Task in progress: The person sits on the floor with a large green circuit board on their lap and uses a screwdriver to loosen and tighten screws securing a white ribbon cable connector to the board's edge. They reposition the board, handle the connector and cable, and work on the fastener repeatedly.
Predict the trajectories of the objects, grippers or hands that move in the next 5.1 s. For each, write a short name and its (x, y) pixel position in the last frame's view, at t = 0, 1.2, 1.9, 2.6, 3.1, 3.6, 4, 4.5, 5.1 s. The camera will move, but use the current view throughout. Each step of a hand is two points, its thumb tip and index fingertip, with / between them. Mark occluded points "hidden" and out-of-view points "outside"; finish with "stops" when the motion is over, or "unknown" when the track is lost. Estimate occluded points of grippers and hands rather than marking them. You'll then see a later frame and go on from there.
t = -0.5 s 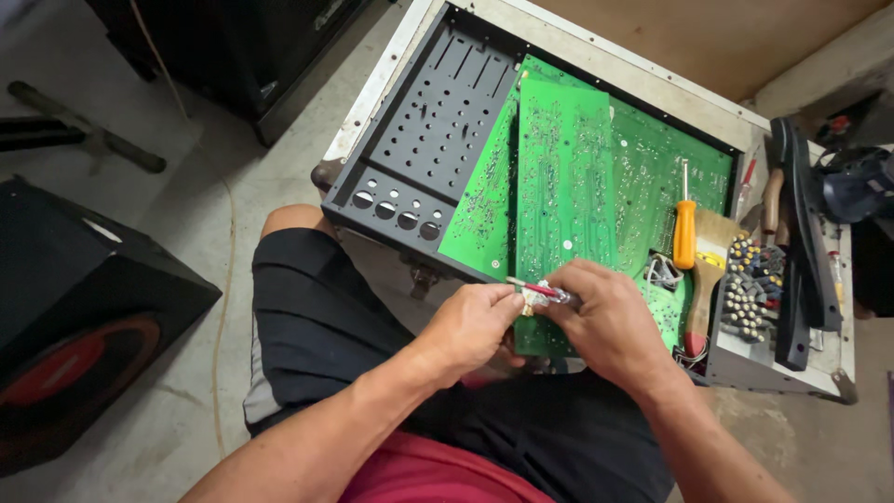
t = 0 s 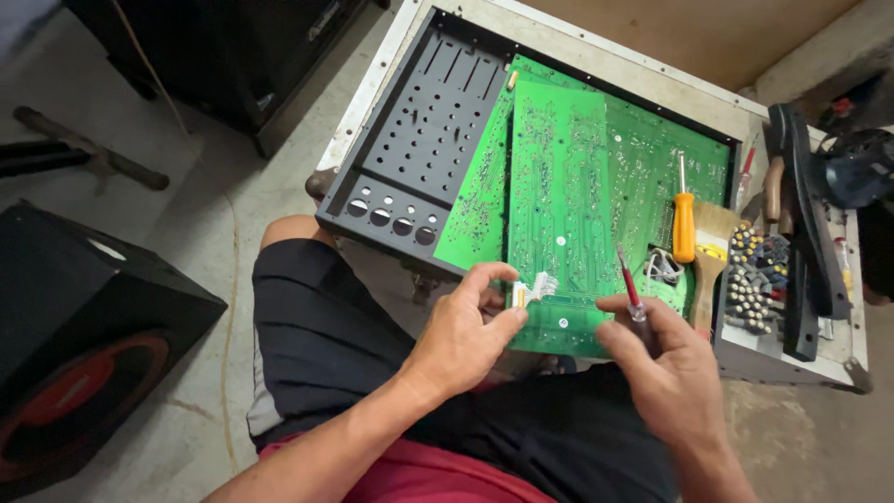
small red tester screwdriver: (636, 303) (570, 251) (577, 329) (571, 319) (579, 320) (558, 326) (528, 347) (523, 352) (521, 342)
white ribbon cable: (542, 285) (555, 261) (562, 300) stops
right hand: (594, 329)/(596, 306) (565, 284)/(581, 255) (604, 349)/(598, 329) (589, 336)/(583, 319) (588, 341)/(580, 316) (575, 364)/(568, 331) (527, 401)/(534, 351) (523, 402)/(526, 358) (519, 388)/(524, 347)

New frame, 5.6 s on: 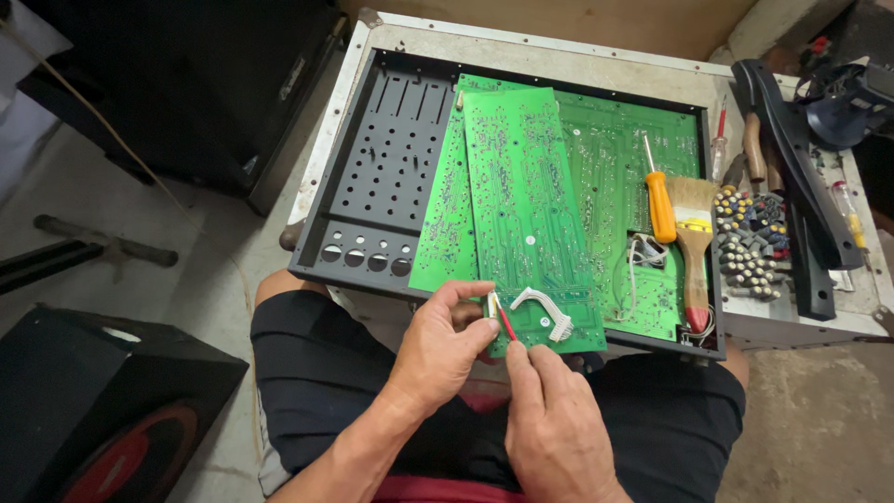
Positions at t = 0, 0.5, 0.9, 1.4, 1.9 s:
small red tester screwdriver: (513, 340) (546, 344) (558, 331) (563, 333) (557, 342)
right hand: (521, 390)/(515, 343) (567, 390)/(553, 349) (591, 352)/(569, 327) (601, 353)/(576, 327) (599, 370)/(570, 339)

